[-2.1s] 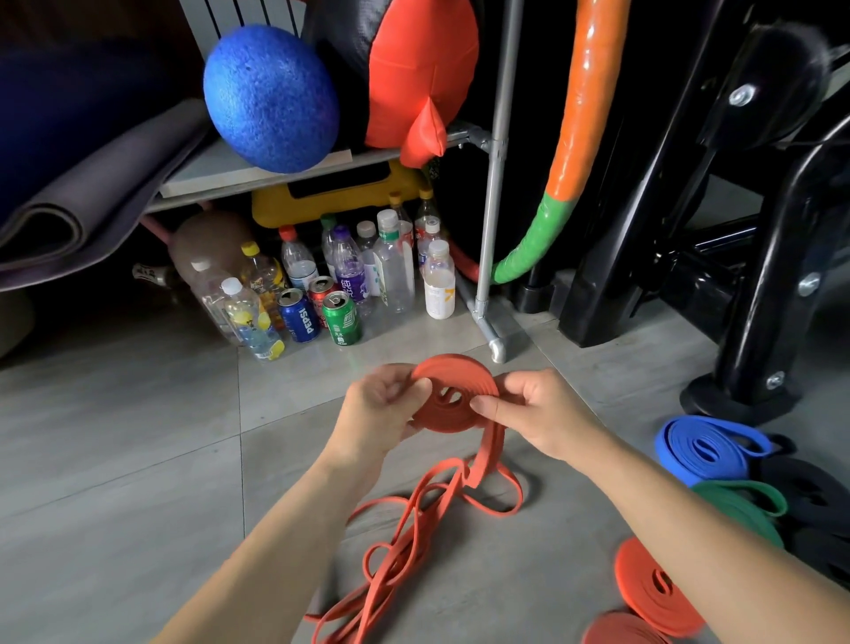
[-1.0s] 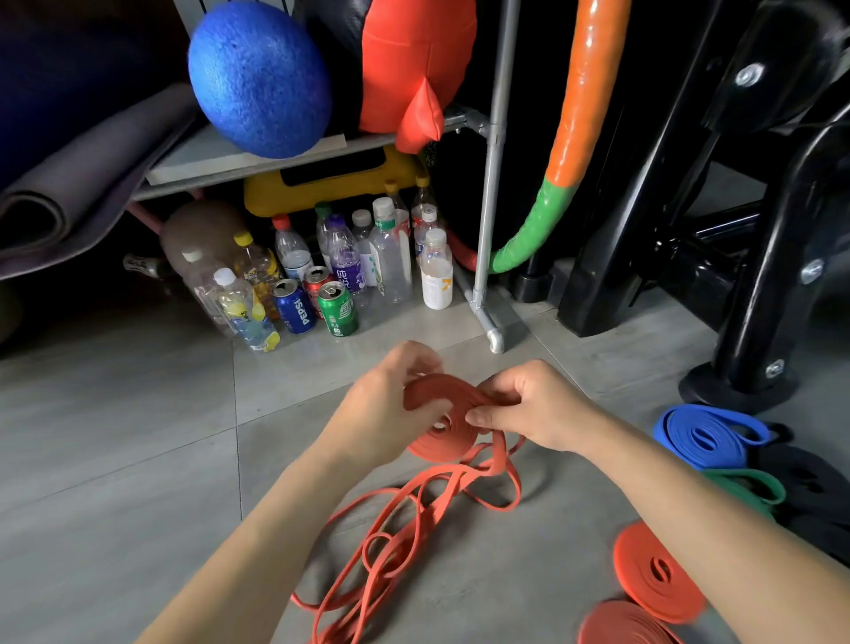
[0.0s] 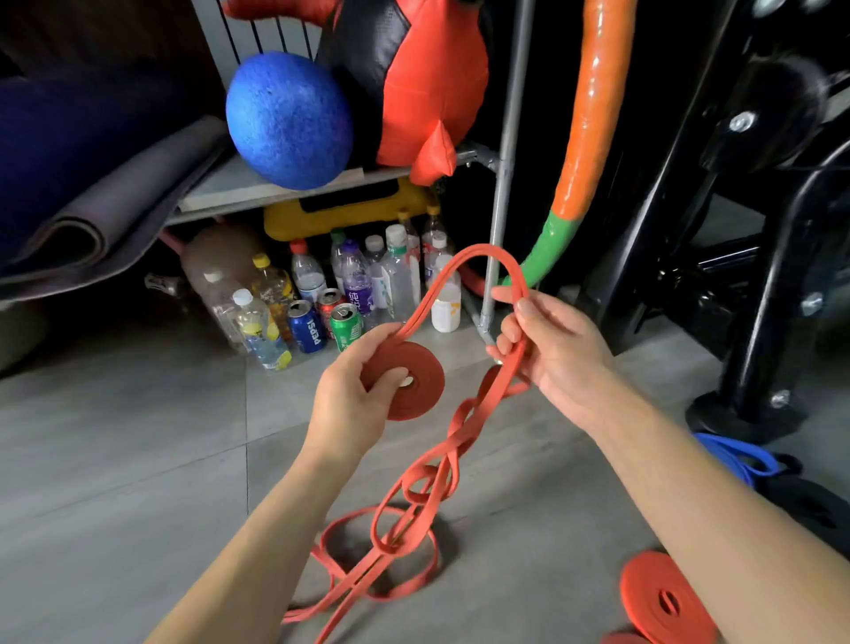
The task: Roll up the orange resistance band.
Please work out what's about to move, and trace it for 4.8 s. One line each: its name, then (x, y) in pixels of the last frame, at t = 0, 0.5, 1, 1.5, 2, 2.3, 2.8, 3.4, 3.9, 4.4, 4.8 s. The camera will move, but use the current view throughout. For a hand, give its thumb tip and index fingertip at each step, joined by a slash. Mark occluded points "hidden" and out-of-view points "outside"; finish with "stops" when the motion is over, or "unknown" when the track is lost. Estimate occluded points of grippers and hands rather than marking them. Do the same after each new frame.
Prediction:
orange resistance band: (408, 381) (397, 371) (360, 360) (359, 328) (397, 365) (401, 369) (410, 372) (414, 368) (445, 417) (429, 389) (428, 385)
left hand: (399, 371)/(403, 324) (391, 363)/(389, 314) (351, 354)/(342, 310) (348, 319)/(332, 270) (387, 357)/(390, 308) (391, 360)/(399, 311) (393, 367)/(419, 327) (404, 360)/(415, 314) (439, 408)/(467, 338) (417, 377)/(422, 332) (422, 373)/(422, 329)
right hand: (511, 304)/(488, 294) (522, 239)/(520, 232) (522, 469)/(535, 483) (560, 184)/(555, 189) (457, 412)/(481, 361) (443, 369)/(443, 362) (449, 364)/(439, 364) (430, 382)/(429, 373) (442, 408)/(451, 404) (465, 392)/(462, 380) (461, 392)/(452, 381)

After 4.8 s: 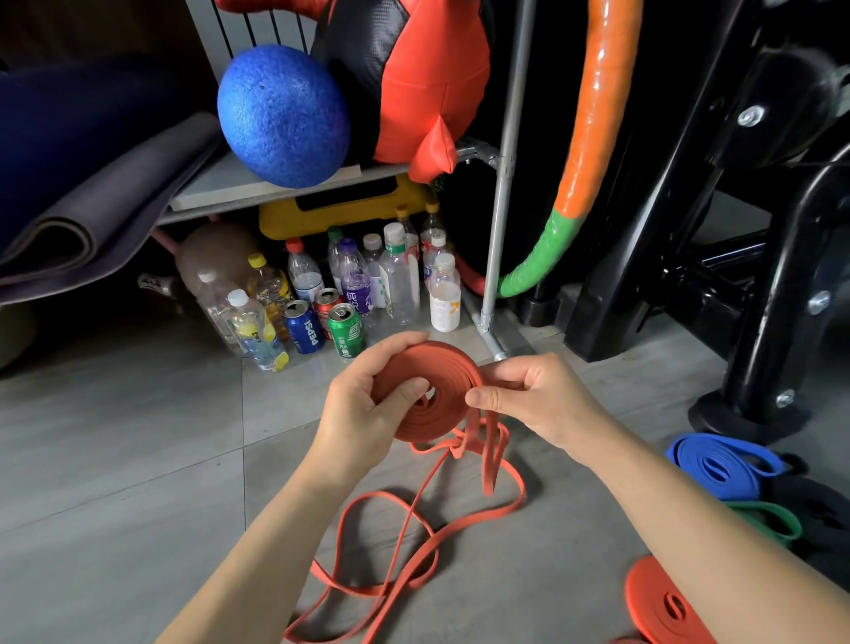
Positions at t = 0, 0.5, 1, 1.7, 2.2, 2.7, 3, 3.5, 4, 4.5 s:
orange resistance band: (430, 392) (449, 444) (438, 436) (429, 396) (451, 428) (395, 292) (393, 223) (367, 257) (317, 256) (331, 255)
left hand: (424, 378)/(424, 334) (452, 424)/(463, 384) (433, 410)/(464, 380) (414, 375)/(425, 344) (448, 419)/(472, 359) (393, 284)/(391, 206) (384, 212)/(366, 124) (361, 249)/(337, 151) (306, 245)/(276, 163) (316, 240)/(281, 155)
right hand: (465, 399)/(455, 387) (454, 431)/(457, 423) (468, 414)/(458, 411) (448, 402)/(451, 387) (452, 421)/(459, 391) (494, 369)/(493, 383) (482, 194)/(480, 208) (533, 204)/(525, 222) (533, 357)/(534, 352) (569, 320)/(549, 338)

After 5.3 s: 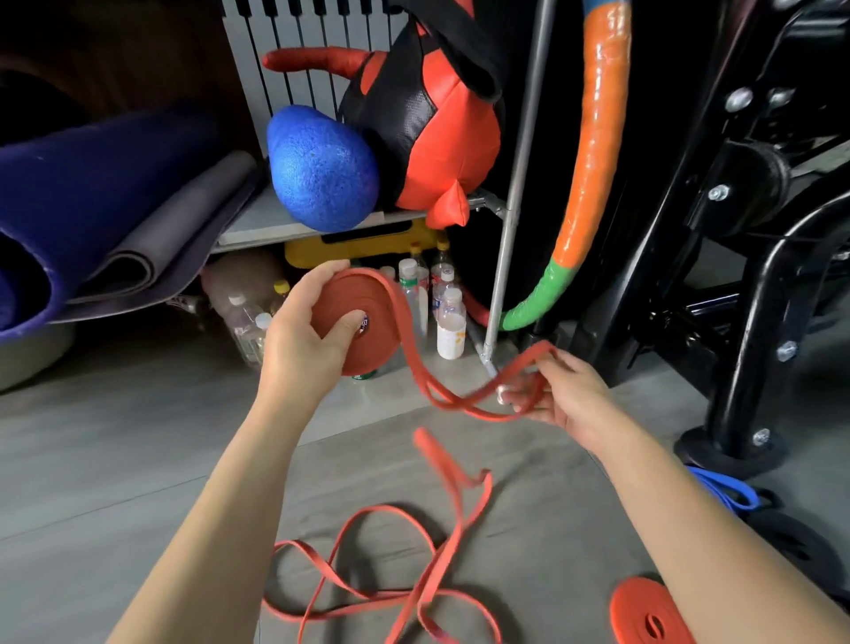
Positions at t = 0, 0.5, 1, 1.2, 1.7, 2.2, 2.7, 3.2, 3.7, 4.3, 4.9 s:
orange resistance band: (360, 321) (418, 344) (437, 376) (440, 360) (462, 396) (470, 406) (449, 379) (460, 400) (449, 396) (441, 369) (472, 414)
left hand: (356, 315)/(347, 261) (412, 341)/(433, 288) (427, 369)/(459, 324) (433, 355)/(458, 300) (461, 380)/(454, 357) (471, 386)/(477, 374) (437, 345)/(447, 336) (465, 363)/(464, 353) (447, 344)/(454, 345) (443, 342)/(436, 333) (486, 401)/(479, 378)
right hand: (535, 355)/(519, 361) (464, 397)/(466, 333) (464, 396)/(454, 377) (476, 362)/(468, 355) (478, 396)/(494, 404) (478, 399)/(476, 387) (484, 375)/(491, 375) (483, 397)/(485, 387) (476, 396)/(479, 386) (489, 371)/(482, 356) (488, 379)/(485, 355)

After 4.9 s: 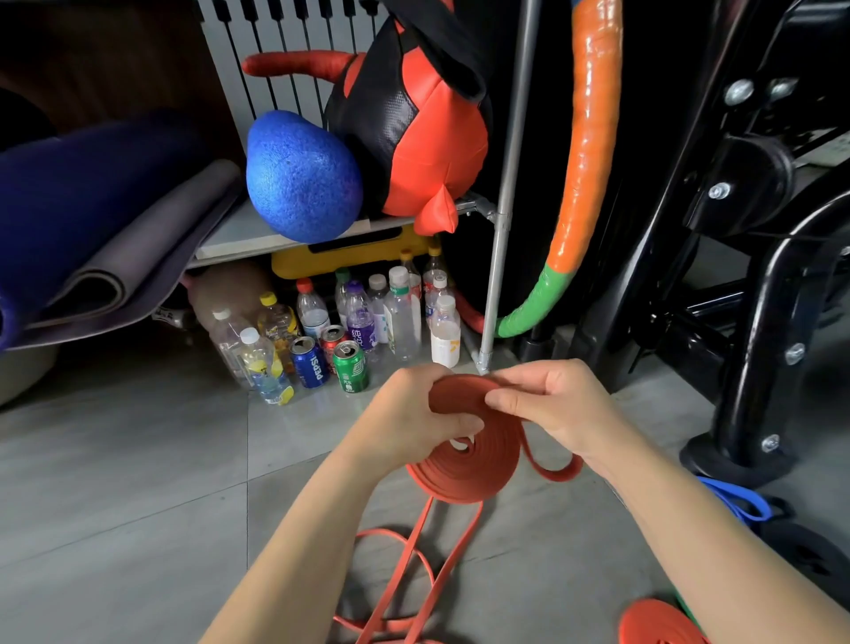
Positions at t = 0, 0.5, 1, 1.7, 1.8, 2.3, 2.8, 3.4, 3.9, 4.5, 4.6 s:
orange resistance band: (464, 440) (440, 385) (441, 384) (543, 494) (558, 557) outside outside outside outside stops
left hand: (480, 423)/(471, 399) (438, 362)/(428, 349) (435, 361)/(428, 352) (528, 466)/(516, 458) (545, 529)/(530, 519) outside outside outside outside outside outside
right hand: (480, 401)/(476, 374) (487, 367)/(491, 355) (494, 366)/(491, 342) (590, 504)/(583, 491) (600, 584)/(594, 577) outside outside outside outside outside outside

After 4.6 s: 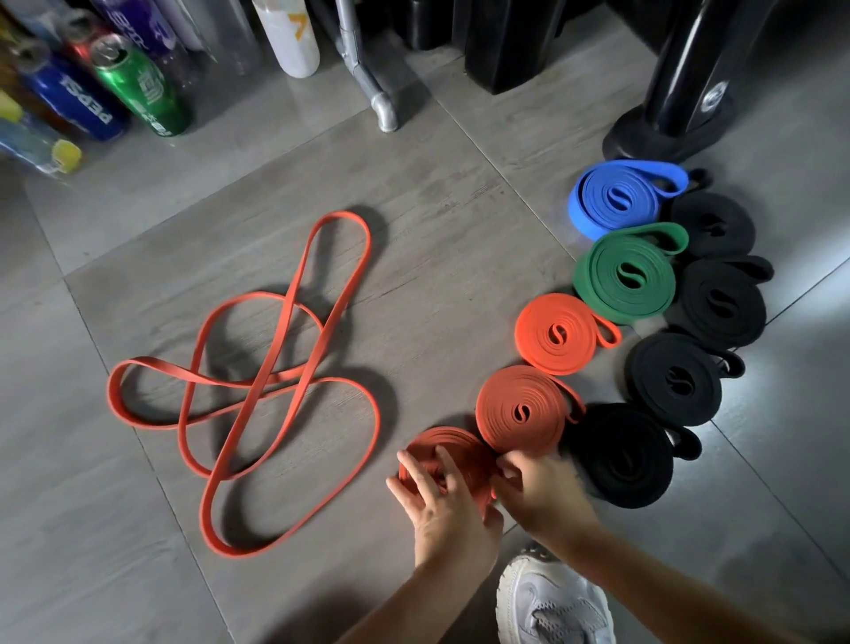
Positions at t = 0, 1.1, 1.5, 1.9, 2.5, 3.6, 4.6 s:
orange resistance band: (448, 467) (452, 479) (440, 486) (440, 486) hidden hidden hidden
orange resistance band: (255, 389) (255, 389) (255, 389) (240, 372) (91, 191) (191, 186) (199, 143)
left hand: (488, 503)/(435, 445) (467, 480)/(442, 442) (373, 434)/(362, 415) (374, 358)/(364, 373) unknown
right hand: (492, 476)/(499, 486) (507, 441)/(507, 445) (432, 406)/(430, 405) (357, 428)/(349, 333) outside outside outside

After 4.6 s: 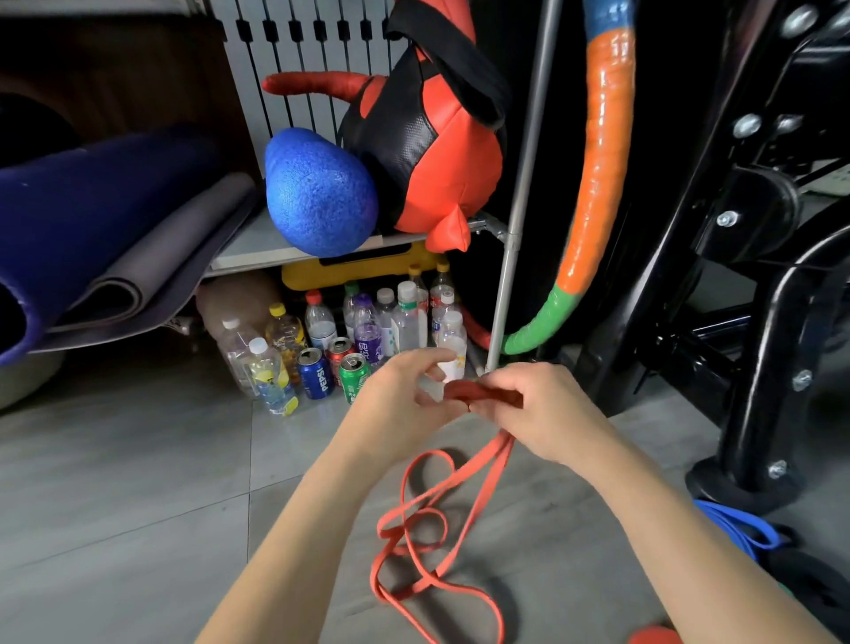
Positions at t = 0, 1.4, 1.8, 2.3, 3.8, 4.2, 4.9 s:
orange resistance band: (458, 478) (463, 360) (475, 401) (481, 372) (475, 402) (458, 371) (478, 368)
left hand: (462, 398)/(463, 360) (478, 353)/(479, 348) (476, 397)/(478, 383) (474, 377)/(481, 364) (479, 402)/(491, 388) (453, 367)/(461, 349) (474, 368)/(479, 354)
right hand: (468, 399)/(460, 396) (466, 367)/(458, 359) (477, 409)/(470, 396) (485, 380)/(482, 365) (478, 407)/(473, 392) (489, 415)/(473, 387) (484, 385)/(486, 370)

